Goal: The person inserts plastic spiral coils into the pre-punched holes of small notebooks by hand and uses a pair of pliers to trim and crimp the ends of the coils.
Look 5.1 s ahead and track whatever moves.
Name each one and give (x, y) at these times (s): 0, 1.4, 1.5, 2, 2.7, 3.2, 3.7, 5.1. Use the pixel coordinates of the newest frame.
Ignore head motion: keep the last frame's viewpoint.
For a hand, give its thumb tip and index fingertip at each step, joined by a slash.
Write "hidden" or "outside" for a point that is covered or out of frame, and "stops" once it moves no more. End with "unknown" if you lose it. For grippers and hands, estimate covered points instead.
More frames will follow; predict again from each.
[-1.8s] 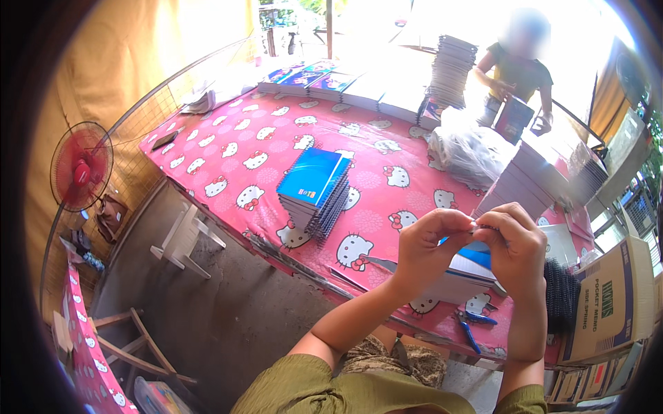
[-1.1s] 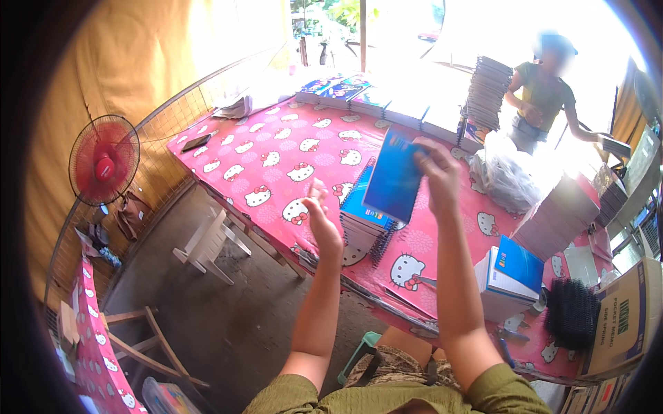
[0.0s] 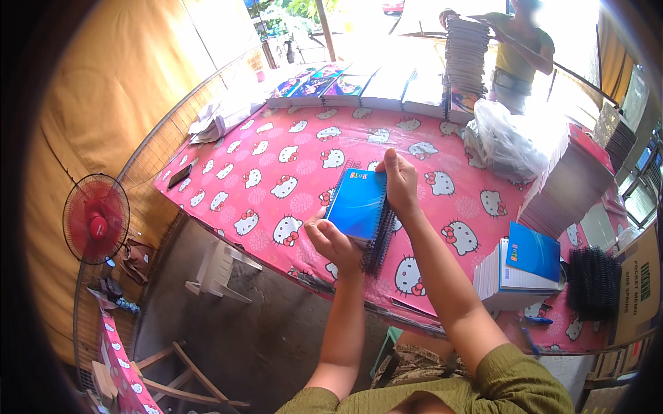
blue pocket notebook: (356, 204) (370, 206) stops
blue pocket notebook: (532, 254) (516, 267) (519, 268) (530, 257) (534, 259) (538, 261) (541, 261) (534, 265)
black spiral coil: hidden hidden hidden hidden (575, 254) (584, 264) (571, 271) (573, 275)
left hand: (316, 223)/(323, 214) (502, 256)/(493, 233) (504, 255)/(493, 223) (512, 259)/(524, 226) (542, 263)/(546, 254) (551, 266)/(548, 253) (555, 264)/(551, 255) (544, 272)/(546, 260)
right hand: (389, 150)/(379, 170) (541, 255)/(552, 247) (546, 256)/(556, 246) (534, 265)/(552, 252) (570, 257)/(577, 255) (575, 262)/(578, 252) (564, 271)/(564, 259) (560, 267)/(565, 265)

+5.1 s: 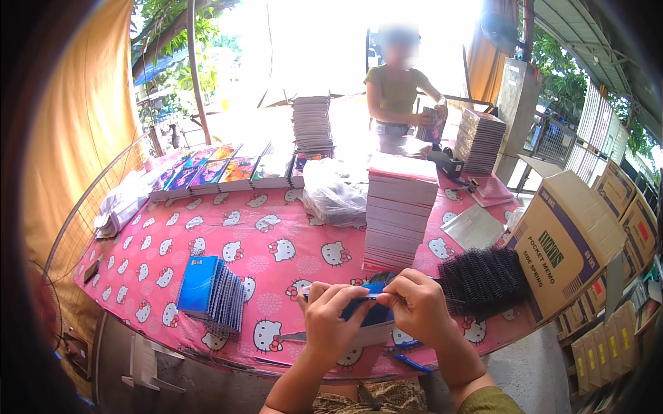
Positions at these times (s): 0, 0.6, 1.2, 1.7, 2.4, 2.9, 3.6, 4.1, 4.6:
blue pocket notebook: (354, 301) (354, 301) (363, 303) (362, 302) (362, 303) (350, 275) (360, 304) (377, 299) (377, 302)
blue-gray slipper: hidden hidden (404, 285) (421, 246) (382, 256) (415, 287) (408, 291) (397, 297) (397, 297)
black spiral coil: (404, 297) (402, 298) (426, 301) (436, 300) (369, 287) (374, 262) (368, 316) (390, 295) (392, 299)
left hand: (369, 304)/(364, 293) (372, 306)/(367, 296) (374, 305)/(361, 294) (379, 304)/(357, 287) (327, 301)/(317, 282) (354, 311)/(340, 304) (367, 334)/(356, 316) (375, 326)/(365, 314) (373, 333)/(372, 322)
right hand: (383, 295)/(389, 292) (381, 299)/(390, 295) (418, 317)/(426, 298) (420, 267)/(413, 251) (385, 273)/(372, 258) (432, 298)/(431, 286) (371, 322)/(366, 311) (416, 349)/(419, 332) (399, 358)/(398, 332)

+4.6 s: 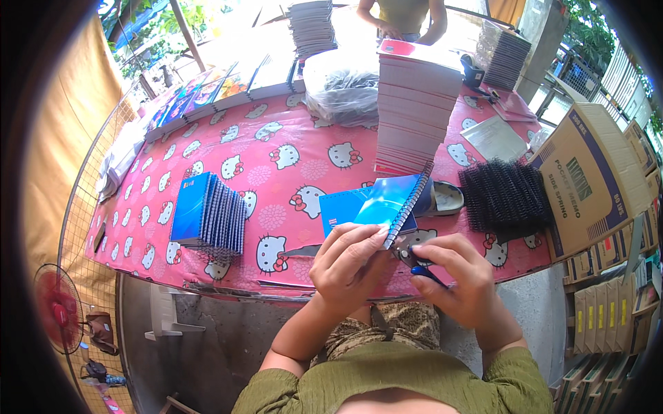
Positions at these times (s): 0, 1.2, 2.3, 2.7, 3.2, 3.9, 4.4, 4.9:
blue pocket notebook: (392, 207) (189, 206) stops
blue pocket notebook: (342, 209) (342, 209) (392, 211) (379, 210) (382, 209) (385, 220) (388, 216) (395, 209)
blue-gray slipper: (439, 198) (439, 198) (439, 198) (439, 198) (439, 198) (439, 198) (433, 195) (499, 153)
black spiral coil: (409, 205) (204, 203) stops
black spiral coil: hidden (490, 176) (450, 205) (438, 207) (436, 205) (438, 213) (459, 225) (467, 208)
left hand: (387, 247)/(386, 233) (170, 212)/(162, 204) (400, 208)/(391, 196) (397, 215)/(395, 201) (399, 212)/(392, 199) (401, 221)/(394, 209) (398, 219)/(387, 204) (407, 209)/(393, 171)
right hand: (418, 280)/(418, 246) (483, 184)/(491, 178) (435, 213)/(435, 195) (423, 209)/(430, 200) (417, 215)/(426, 193) (419, 216)/(429, 209) (439, 217)/(444, 202) (457, 177)/(453, 163)

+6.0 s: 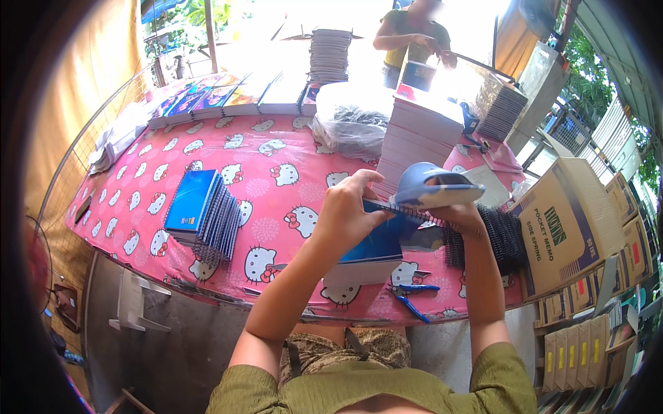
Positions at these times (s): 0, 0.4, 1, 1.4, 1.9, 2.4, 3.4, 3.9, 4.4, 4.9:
blue pocket notebook: (385, 225) (374, 221) (381, 220) (380, 221) (380, 220) (356, 231) (342, 234) (208, 164) (195, 201) (191, 200)
blue pocket notebook with loose cover: (375, 250) (375, 250) (375, 250) (375, 250) (375, 250) (375, 250) (375, 250) (375, 250) (375, 250) (280, 249)
blue-gray slipper: (437, 187) (409, 180) (392, 176) (390, 179) (424, 246) stops
black spiral coil: (430, 218) (407, 210) (402, 204) (398, 211) (396, 205) (381, 236) (368, 237) (232, 173) (212, 207) (208, 203)
left hand: (389, 214)/(379, 178) (366, 208)/(347, 177) (354, 205)/(351, 180) (351, 204)/(349, 180) (359, 209)/(354, 196) (371, 265)/(369, 256) (358, 259)/(357, 244) (150, 222)/(161, 204) (158, 217)/(177, 208) (132, 311)/(145, 267)
right hand: (420, 204)/(415, 178) (410, 201)/(402, 177) (402, 195)/(396, 174) (398, 193)/(393, 176) (416, 239)/(425, 219) (410, 302)/(419, 281) (374, 258)/(370, 238) (232, 140)/(241, 120) (214, 173)/(221, 166) (280, 265)/(307, 238)

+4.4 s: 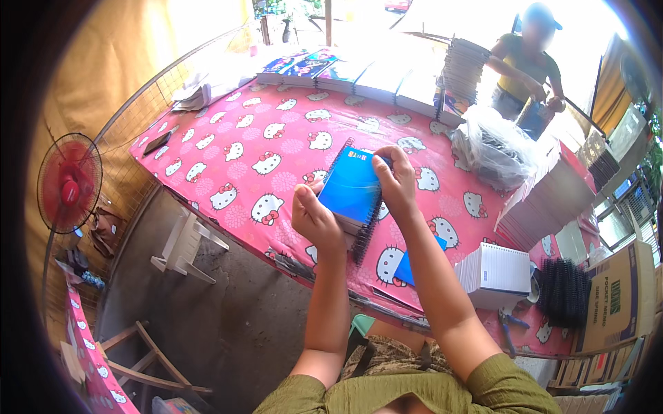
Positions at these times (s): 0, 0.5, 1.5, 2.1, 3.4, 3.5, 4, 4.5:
blue pocket notebook with loose cover: (408, 267) (418, 257) (518, 256) (494, 271) (534, 264) (535, 265) (546, 267) (532, 267)
left hand: (295, 188)/(314, 182) (308, 335)/(352, 278) unknown
right hand: (373, 159)/(377, 153) (400, 268)/(432, 248) (525, 259)/(526, 244) (500, 258)/(500, 253) (537, 256)/(543, 249) (536, 256)/(542, 249) (539, 259)/(544, 251) (512, 278)/(530, 252)

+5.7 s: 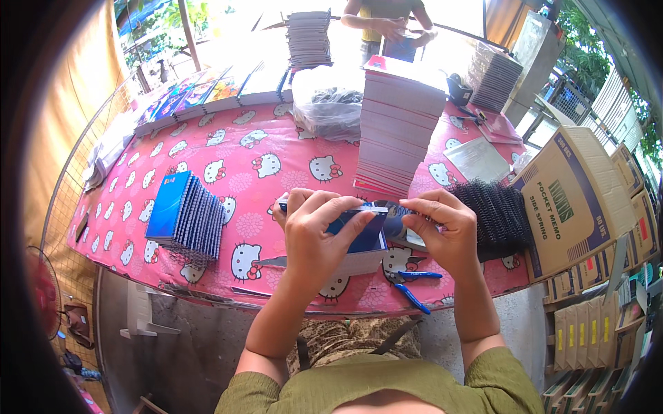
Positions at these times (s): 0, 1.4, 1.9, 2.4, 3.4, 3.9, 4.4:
blue pocket notebook with loose cover: (344, 217) (346, 223) (350, 221) (351, 222) (349, 224) (329, 200) (349, 236)
blue-gray slipper: (406, 230) hidden (410, 223) (446, 159) (359, 169) (416, 214) (404, 217)
blue-handled pliers: (410, 286) (410, 286) (410, 286) (410, 286) (410, 286) (410, 286) (401, 305)
black spiral coil: (412, 211) (390, 214) (424, 229) (422, 222) (355, 207) (342, 184) (377, 245)
left hand: (367, 217)/(355, 202) (363, 224)/(356, 211) (365, 224)/(350, 206) (363, 223)/(343, 212) (314, 216)/(302, 191) (330, 222)/(303, 217) (372, 281)/(363, 274)
right hand: (407, 220)/(406, 201) (379, 212)/(387, 211) (413, 249)/(423, 226) (415, 185)/(414, 165) (370, 184)/(368, 167) (414, 250)/(425, 227) (397, 316)/(407, 283)

